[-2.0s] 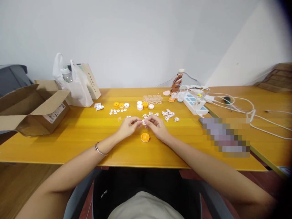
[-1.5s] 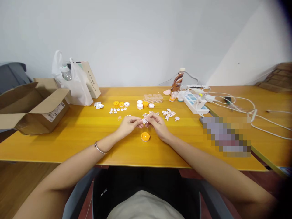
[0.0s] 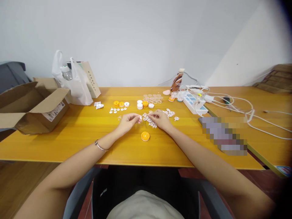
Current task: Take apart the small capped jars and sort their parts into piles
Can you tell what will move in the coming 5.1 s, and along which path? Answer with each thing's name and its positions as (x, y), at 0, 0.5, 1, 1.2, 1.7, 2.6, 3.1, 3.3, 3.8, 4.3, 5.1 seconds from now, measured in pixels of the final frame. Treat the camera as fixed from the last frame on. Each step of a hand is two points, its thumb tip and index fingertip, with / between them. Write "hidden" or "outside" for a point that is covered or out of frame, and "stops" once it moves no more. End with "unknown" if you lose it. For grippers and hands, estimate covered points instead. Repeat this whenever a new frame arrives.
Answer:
orange round cap: (145, 136) (145, 136) (145, 136) (145, 136) (146, 137) (154, 112) (152, 103) stops
left hand: (141, 116)/(142, 118) (143, 118)/(143, 121) (144, 125)/(146, 126) (144, 142)/(147, 133) (146, 144)/(146, 135) (145, 141)/(145, 134) (145, 141)/(145, 134) (145, 141)/(145, 134) (145, 143)/(146, 135) (145, 137)/(146, 134) (142, 140)/(143, 139)
right hand: (148, 116)/(148, 116) (142, 124)/(141, 117) (172, 110)/(171, 109) (171, 113)/(172, 113) (156, 121)/(159, 117) (153, 115)/(153, 110) (151, 105)/(152, 100) (150, 106)/(151, 101) (147, 135)/(149, 127) (146, 142)/(147, 135) (144, 143)/(146, 137)

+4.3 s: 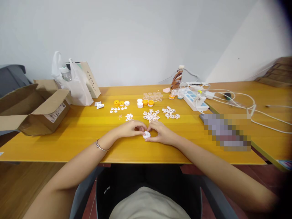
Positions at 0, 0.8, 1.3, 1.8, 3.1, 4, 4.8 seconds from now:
left hand: (146, 135)/(147, 132) (143, 138)/(144, 137) (129, 115)/(129, 117) (132, 118)/(130, 119) (149, 136)/(148, 135) (129, 117)/(129, 119) (145, 133)/(145, 134)

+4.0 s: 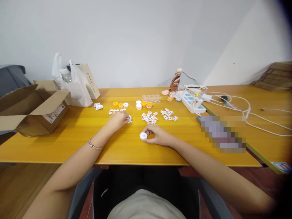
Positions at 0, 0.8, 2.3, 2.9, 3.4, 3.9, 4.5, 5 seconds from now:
white round jar base: (143, 136) (144, 136) (144, 135) (144, 134) (147, 129) (122, 104) stops
small white disc: hidden hidden hidden hidden (144, 135) (144, 135) (144, 135) (134, 126)
left hand: (128, 118)/(128, 120) (143, 135)/(143, 135) (128, 118)/(128, 119) (121, 117)/(117, 119) (143, 133)/(148, 133) (123, 106)/(123, 107) (123, 104)/(122, 105) (145, 140)/(148, 137)
right hand: (144, 140)/(144, 135) (144, 139)/(146, 136) (145, 139)/(143, 134) (145, 138)/(144, 133) (145, 133)/(144, 129) (147, 126)/(145, 123) (148, 125)/(146, 123) (171, 101)/(170, 95)

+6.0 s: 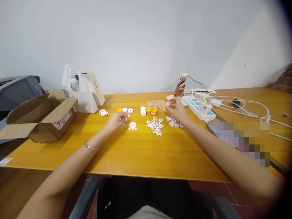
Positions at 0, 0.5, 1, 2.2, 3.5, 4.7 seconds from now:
orange and white jar base: (166, 108) (145, 143) (145, 143) (147, 144) (147, 146) (146, 147)
clear plastic jar dome: (168, 105) (147, 138) (146, 139) (147, 140) stops
left hand: (126, 119)/(128, 118) (122, 120)/(125, 117) (147, 150)/(143, 141) (148, 151)/(145, 143) (148, 151)/(146, 144) (147, 153)/(145, 144)
right hand: (166, 106)/(169, 101) (148, 142)/(144, 135) (145, 143)/(147, 139) (145, 145)/(147, 136) (145, 145)/(146, 137) (143, 153)/(146, 139)

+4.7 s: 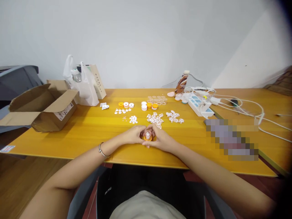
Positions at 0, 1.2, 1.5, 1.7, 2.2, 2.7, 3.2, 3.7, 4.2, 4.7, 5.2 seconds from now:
clear plastic jar dome: (148, 133) (146, 132) (146, 132) (146, 132) (140, 97) (145, 98) stops
small white plastic core: (148, 134) (146, 133) (146, 133) (147, 133) (147, 134) (147, 134) (147, 133) (147, 133) (145, 121) (149, 123) (147, 123)
left hand: (148, 144)/(146, 136) (147, 138)/(151, 131) (148, 138)/(151, 132) (147, 141)/(153, 128) (141, 102)/(141, 95) (146, 101)/(146, 97) (144, 113)/(146, 109) (147, 133)/(149, 133) (146, 123)/(150, 118) (149, 126)/(147, 121) (147, 122)/(148, 123)
right hand: (144, 144)/(147, 131) (146, 141)/(148, 138) (146, 141)/(149, 138) (146, 141)/(148, 138) (146, 140)/(148, 138) (148, 140)/(148, 138) (148, 140)/(148, 138) (146, 140)/(150, 140) (147, 140)/(145, 133) (150, 126)/(148, 121) (149, 124)/(147, 122)

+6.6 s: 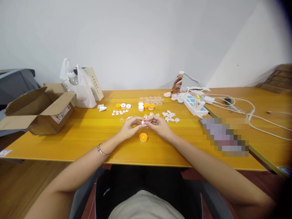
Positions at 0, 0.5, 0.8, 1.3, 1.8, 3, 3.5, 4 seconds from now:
small white plastic core: (143, 122) (142, 121) (142, 121) (139, 117) (140, 119) (145, 126) (143, 124) (145, 122)
small printed cutout: hidden (146, 122) (147, 122) (155, 114) (151, 118) hidden hidden hidden
left hand: (144, 126)/(145, 121) (142, 123)/(143, 118) (143, 124)/(143, 119) (140, 119)/(140, 115) (142, 121)/(144, 116) (145, 126)/(142, 129) (144, 124)/(142, 128) (144, 125)/(146, 121)
right hand: (146, 123)/(147, 122) (144, 127)/(145, 121) (145, 126)/(146, 122) (153, 116)/(154, 113) (149, 121)/(150, 116) (145, 124)/(148, 126) (146, 123)/(145, 121) (146, 126)/(145, 122)

